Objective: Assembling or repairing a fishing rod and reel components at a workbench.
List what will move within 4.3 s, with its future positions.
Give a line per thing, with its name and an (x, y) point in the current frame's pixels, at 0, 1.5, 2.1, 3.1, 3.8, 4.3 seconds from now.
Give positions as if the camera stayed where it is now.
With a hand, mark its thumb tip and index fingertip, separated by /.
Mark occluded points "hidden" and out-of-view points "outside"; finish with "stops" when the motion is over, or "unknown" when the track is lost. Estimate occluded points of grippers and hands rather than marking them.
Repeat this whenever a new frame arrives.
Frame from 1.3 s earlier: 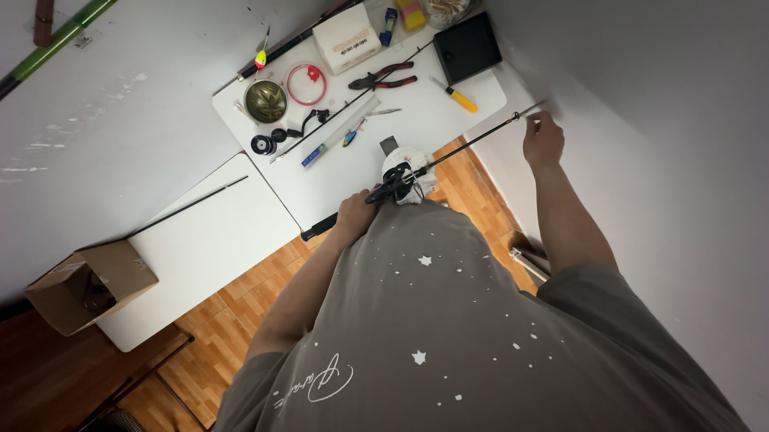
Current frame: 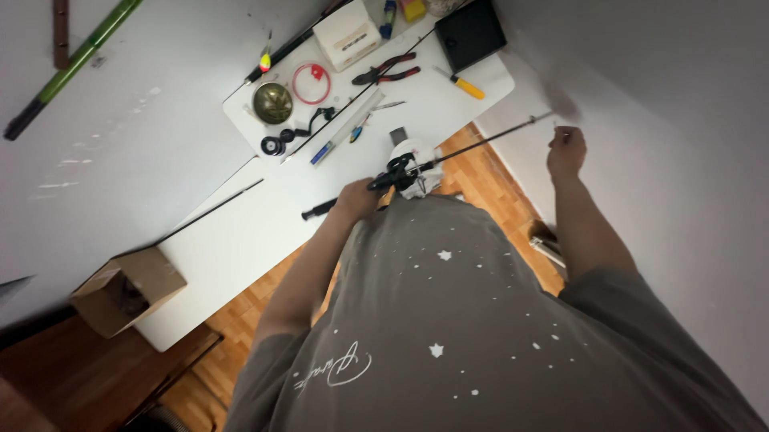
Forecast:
black fishing rod with reel: (408, 174) (390, 169) stops
cotton swab: (556, 127) (541, 146) (555, 139) stops
left hand: (384, 190)/(378, 192) (362, 184)/(357, 179) stops
right hand: (557, 130)/(556, 131) (545, 150)/(545, 153) (554, 138)/(553, 140) (555, 140)/(555, 141) (556, 142)/(553, 145) (553, 135)/(549, 136)

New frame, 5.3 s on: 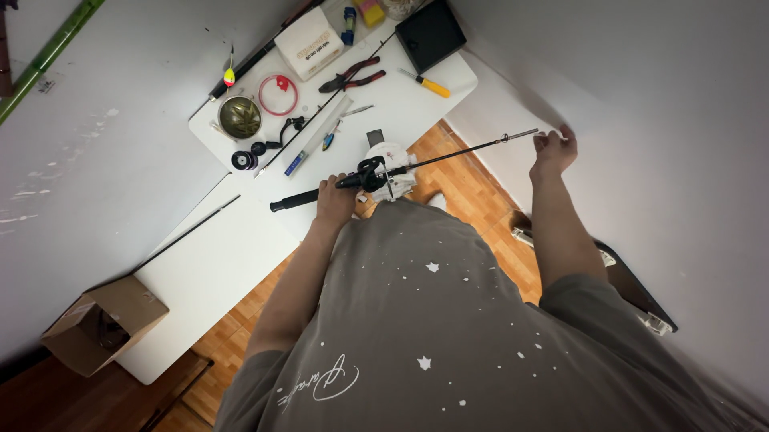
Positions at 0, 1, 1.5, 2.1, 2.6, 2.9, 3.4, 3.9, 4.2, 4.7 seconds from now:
cotton swab: (547, 136) (551, 144) (558, 148) (557, 151) (559, 150) (558, 149) (546, 147) stops
right hand: (549, 132)/(561, 123) (564, 138)/(558, 136) (564, 139)/(563, 139) (560, 143)/(561, 144) (565, 142)/(565, 144) (563, 140)/(564, 141) (555, 138)/(551, 144) (551, 145)/(550, 144) stops

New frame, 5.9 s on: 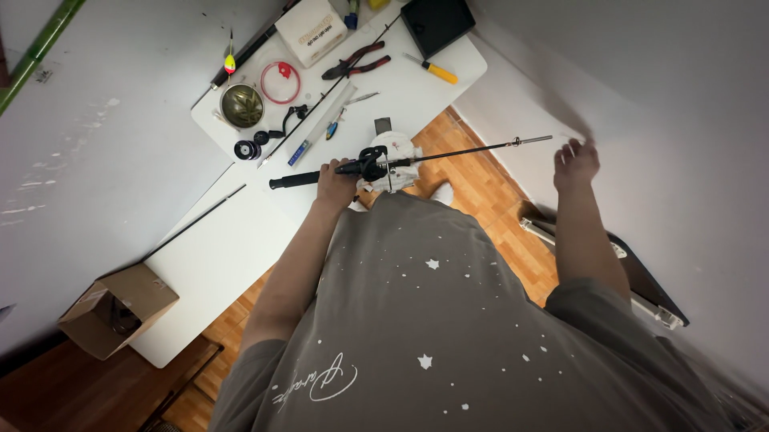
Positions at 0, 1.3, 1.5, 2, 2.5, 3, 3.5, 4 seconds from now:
black fishing rod with reel: (390, 164) (391, 159) (391, 158) (391, 140) (391, 140) (391, 140) (391, 140) (400, 134)
cotton swab: (570, 138) (528, 148) (509, 148) (457, 154) (434, 161) (436, 143) (364, 173) (360, 159)
left hand: (358, 174)/(356, 172) (358, 171)/(358, 167) (359, 170)/(357, 169) (359, 169)/(351, 155) (339, 164)/(325, 143) (318, 175)/(311, 150) (313, 169)/(296, 140) (335, 160)/(336, 139)
right hand: (587, 133)/(580, 135) (524, 156)/(525, 150) (509, 162)/(512, 157) (457, 159)/(461, 150) (432, 167)/(435, 161) (441, 146)/(441, 145) (367, 179)/(369, 176) (361, 167)/(357, 155)

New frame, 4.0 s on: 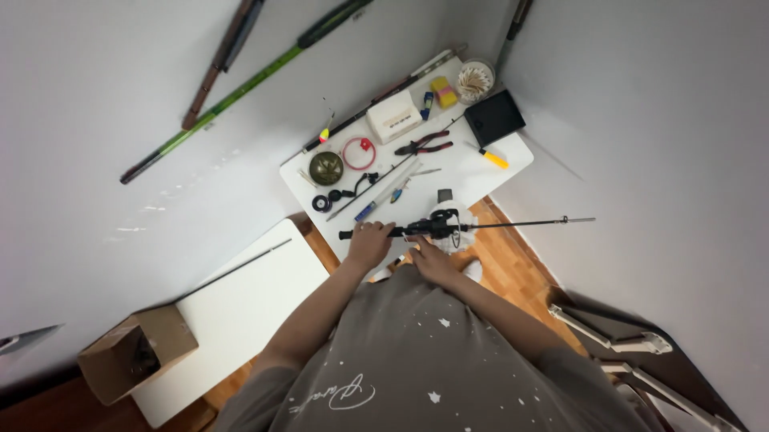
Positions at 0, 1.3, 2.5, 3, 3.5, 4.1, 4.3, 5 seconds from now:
black fishing rod with reel: (457, 228) (472, 240) (474, 239) (480, 240) (482, 235) stops
cotton swab: (411, 244) (430, 247) (436, 251) (429, 250) (430, 245) (425, 241) stops
left hand: (388, 241)/(393, 223) (393, 254)/(391, 241) (411, 256)/(421, 236) (405, 253)/(413, 227) (395, 249)/(395, 217) (400, 249)/(398, 214) (400, 247)/(401, 223) (400, 248)/(400, 228)
right hand: (411, 251)/(408, 240) (432, 253)/(428, 247) (436, 262)/(436, 253) (430, 262)/(429, 256) (432, 257)/(430, 252) (429, 251)/(427, 249) stops

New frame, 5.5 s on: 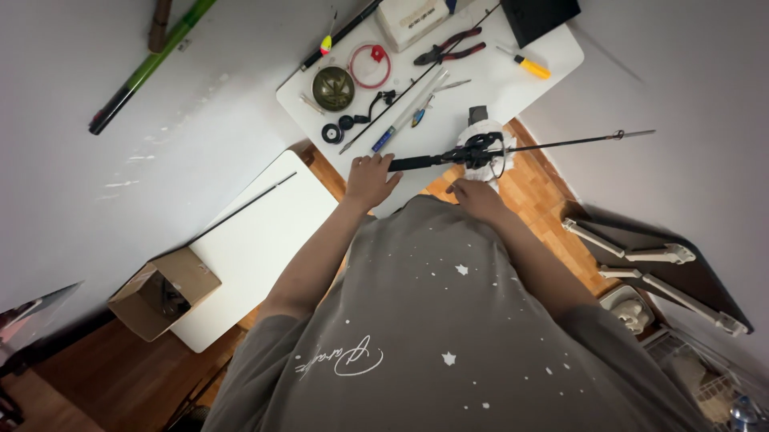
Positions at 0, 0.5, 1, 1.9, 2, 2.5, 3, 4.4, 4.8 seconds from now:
black fishing rod with reel: (495, 152) (480, 161) (466, 165) (470, 166) (477, 154) stops
cotton swab: (454, 186) (481, 191) (506, 162) (501, 149) (505, 149) (528, 144) (533, 151) (487, 109) (491, 110)
small black reel cap: (389, 101) (389, 101) (389, 101) (389, 101) (389, 101) hidden hidden (473, 111) (476, 110)
left hand: (399, 174)/(390, 157) (433, 184)/(431, 152) (446, 184)/(445, 151) (450, 167)/(452, 149) (441, 159)/(448, 147) (393, 106)/(393, 108) (394, 103)/(393, 101) (477, 122)/(473, 79) (480, 120)/(471, 73)
right hand: (456, 190)/(451, 192) (491, 193)/(486, 194) (511, 163)/(505, 168) (504, 154)/(496, 155) (509, 153)/(500, 155) (533, 155)/(522, 156) (537, 163)/(527, 161) (508, 118)/(494, 108) (513, 117)/(501, 108)

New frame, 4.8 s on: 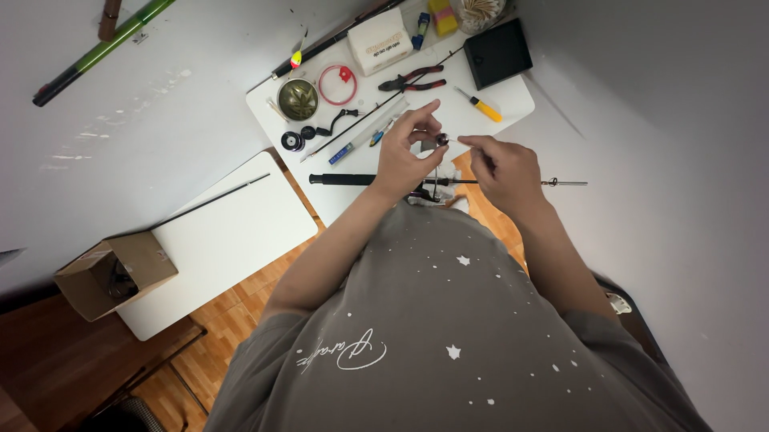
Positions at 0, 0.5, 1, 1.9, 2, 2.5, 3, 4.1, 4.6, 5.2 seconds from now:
cotton swab: (455, 140) (456, 143) (454, 143) (494, 128) (493, 129) (486, 133) (480, 142) (457, 148) (465, 146) (465, 147)
small black reel cap: (441, 139) (444, 139) (445, 144) (451, 142) (452, 143) (457, 146) (460, 144) (449, 147) stops
left hand: (444, 149)/(439, 103) (446, 147)/(439, 100) (444, 149)/(447, 115) (452, 152)/(430, 94) (457, 153)/(442, 101) (459, 159)/(446, 111) (456, 155)/(444, 108) (456, 152)/(445, 118) (454, 154)/(447, 122) (453, 153)/(450, 132)
right hand: (475, 150)/(464, 140) (474, 152)/(463, 144) (468, 155)/(461, 147) (495, 134)/(491, 130) (502, 125)/(499, 125) (482, 137)/(494, 127) (476, 142)/(481, 139) (461, 153)/(462, 149) (471, 145)/(470, 143) (469, 147)/(472, 145)

